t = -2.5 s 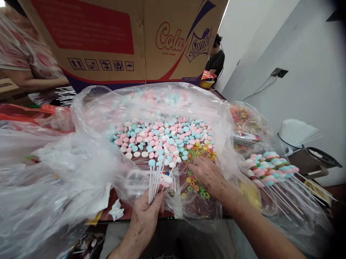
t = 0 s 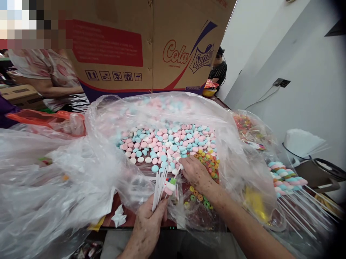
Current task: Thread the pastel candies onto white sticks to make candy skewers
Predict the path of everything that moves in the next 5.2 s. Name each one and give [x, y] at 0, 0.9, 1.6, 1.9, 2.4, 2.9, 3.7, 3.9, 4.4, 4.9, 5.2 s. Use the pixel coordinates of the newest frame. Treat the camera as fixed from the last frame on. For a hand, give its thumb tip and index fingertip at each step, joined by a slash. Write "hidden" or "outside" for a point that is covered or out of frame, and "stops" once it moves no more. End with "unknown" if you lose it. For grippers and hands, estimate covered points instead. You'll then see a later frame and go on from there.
blue and white round candy: hidden [189, 174] [182, 176] [181, 177] [184, 174] [189, 170] [183, 173] [184, 172] [182, 175] [173, 186] [173, 180]
left hand: [167, 199]/[168, 203] [165, 199]/[167, 199] [165, 199]/[166, 210] [166, 200]/[167, 205] [167, 200]/[168, 207] [169, 202]/[170, 214] [169, 201]/[171, 209] [168, 200]/[171, 207] [167, 202]/[168, 213] [166, 202]/[163, 219] [165, 201]/[166, 213]
right hand: [185, 168]/[180, 166] [194, 173]/[187, 172] [187, 176]/[180, 174] [184, 177]/[178, 176] [183, 179]/[177, 180] [189, 170]/[190, 167] [186, 175]/[180, 167] [186, 175]/[180, 167] [186, 179]/[179, 169] [177, 191]/[169, 175] [188, 179]/[182, 164]

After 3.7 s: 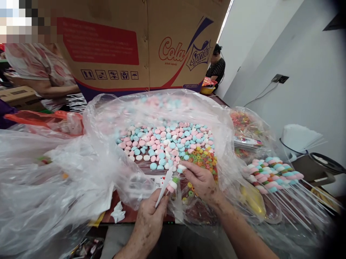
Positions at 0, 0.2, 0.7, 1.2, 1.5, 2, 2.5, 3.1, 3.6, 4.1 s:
bundle of white sticks: [164, 187] [163, 187] [163, 187] [162, 187] [159, 188] [155, 189] [156, 189] [157, 189] [163, 189] [164, 189]
green gummy ring: [176, 180] [175, 179] [175, 180] [171, 181] [169, 182] [168, 181] [169, 181] [170, 181] [174, 183] [175, 184]
blue and white round candy: [181, 169] [182, 168] [180, 171] [171, 182] [171, 176] [170, 175] [171, 175] [172, 176] [176, 177] [178, 178]
yellow-green gummy ring: hidden hidden hidden hidden hidden hidden hidden hidden [187, 166] [182, 171]
left hand: [167, 196]/[169, 204] [167, 196]/[169, 203] [166, 197]/[166, 208] [164, 197]/[162, 213] [164, 197]/[165, 208] [163, 196]/[164, 206] [163, 196]/[167, 201] [164, 196]/[168, 198] [166, 196]/[168, 207] [167, 197]/[168, 210]
right hand: [184, 171]/[178, 163] [184, 171]/[178, 163] [184, 174]/[177, 165] [175, 187]/[167, 171] [185, 175]/[179, 160] [189, 166]/[185, 167] [191, 163]/[186, 164] [188, 167]/[187, 171] [187, 165]/[185, 163] [183, 173]/[180, 169]

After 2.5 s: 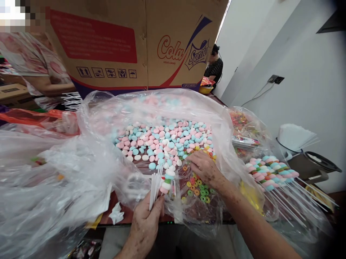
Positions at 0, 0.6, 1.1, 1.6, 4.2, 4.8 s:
bundle of white sticks: [155, 189] [156, 189] [161, 189] [163, 189] [150, 189] [160, 188]
blue and white round candy: [170, 175] [171, 176] [175, 177] [176, 178] [168, 174] [175, 177]
yellow-green gummy ring: hidden hidden [186, 165] [181, 171] [170, 168] [178, 172]
left hand: [162, 196]/[166, 201] [163, 197]/[167, 198] [165, 197]/[167, 207] [166, 197]/[167, 210] [162, 196]/[161, 211] [165, 197]/[163, 215]
right hand: [190, 163]/[184, 164] [187, 167]/[185, 171] [186, 165]/[184, 163] [182, 173]/[179, 169] [182, 169]/[177, 168] [185, 165]/[187, 164]

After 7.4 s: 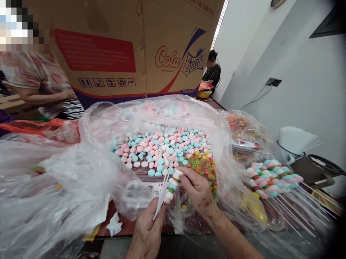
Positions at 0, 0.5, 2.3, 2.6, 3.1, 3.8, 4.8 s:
bundle of white sticks: [162, 196] [159, 195] [151, 196] [150, 196] [153, 199] [147, 193] [156, 196]
white skewer stick with pastel candies and gummy rings: [172, 186] [167, 190] [277, 177] hidden hidden hidden hidden
white skewer stick with pink candies: hidden hidden hidden hidden [160, 190] [164, 183] [166, 194]
white round candy: [177, 175] [170, 180] hidden hidden hidden hidden hidden
left hand: [165, 205]/[166, 218] [163, 205]/[162, 221] [166, 203]/[164, 220] [162, 202]/[167, 202] [162, 207]/[159, 227] [163, 200]/[163, 198] [165, 204]/[167, 211]
right hand: [182, 176]/[175, 168] [176, 183]/[166, 172] [281, 169]/[279, 165] [256, 166]/[250, 156] [164, 199]/[163, 205] [181, 170]/[173, 169] [189, 179]/[188, 180]

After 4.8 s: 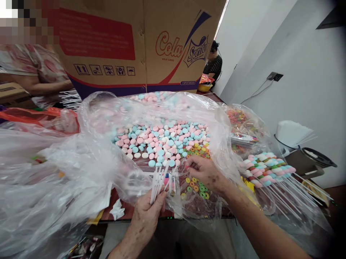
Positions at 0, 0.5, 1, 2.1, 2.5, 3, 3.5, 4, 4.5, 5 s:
bundle of white sticks: [157, 184] [165, 183] [167, 185] [161, 185] [157, 183] stops
white skewer stick with pink candies: [167, 183] [174, 177] [177, 178] [174, 176] [170, 176] stops
red gummy ring: [187, 168] [183, 162] [185, 166] [189, 156] hidden hidden hidden hidden hidden hidden
pink round candy: hidden hidden hidden hidden hidden hidden hidden [184, 161] [178, 168] [179, 169]
left hand: [165, 192]/[168, 198] [167, 193]/[171, 202] [167, 194]/[167, 210] [166, 194]/[168, 204] [164, 191]/[167, 198] [165, 191]/[167, 198] [165, 191]/[166, 200] [164, 191]/[166, 202] [164, 191]/[167, 199] [164, 192]/[168, 197]
right hand: [189, 169]/[188, 170] [184, 163]/[186, 161] [187, 167]/[183, 165] [191, 158]/[189, 155] [179, 163]/[176, 163] [184, 155]/[180, 156] [180, 160]/[175, 160] [184, 163]/[182, 163] [181, 168]/[179, 170] [182, 168]/[178, 170]

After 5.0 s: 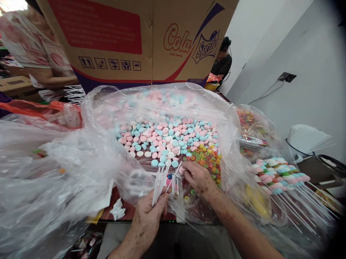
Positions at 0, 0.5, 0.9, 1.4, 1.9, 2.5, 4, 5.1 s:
bundle of white sticks: [159, 185] [162, 184] [170, 184] [171, 184] [169, 185] [164, 184] [160, 182] [172, 184]
white skewer stick with pink candies: [173, 178] [174, 179] [180, 177] [180, 177] [176, 177] [172, 181] [171, 180] [178, 185]
pink round candy: [182, 170] [184, 166] [192, 163] [189, 163] [183, 165] [171, 183] [171, 180] [178, 186]
left hand: [166, 194]/[170, 199] [167, 194]/[170, 203] [171, 194]/[171, 208] [171, 196]/[168, 212] [169, 193]/[169, 207] [168, 194]/[164, 208] [166, 192]/[166, 205] [172, 194]/[176, 200]
right hand: [186, 170]/[181, 172] [186, 167]/[184, 168] [192, 162]/[194, 159] [189, 163]/[189, 159] [184, 167]/[179, 162] [175, 183]/[166, 174] [197, 171]/[192, 169] [192, 167]/[193, 164]

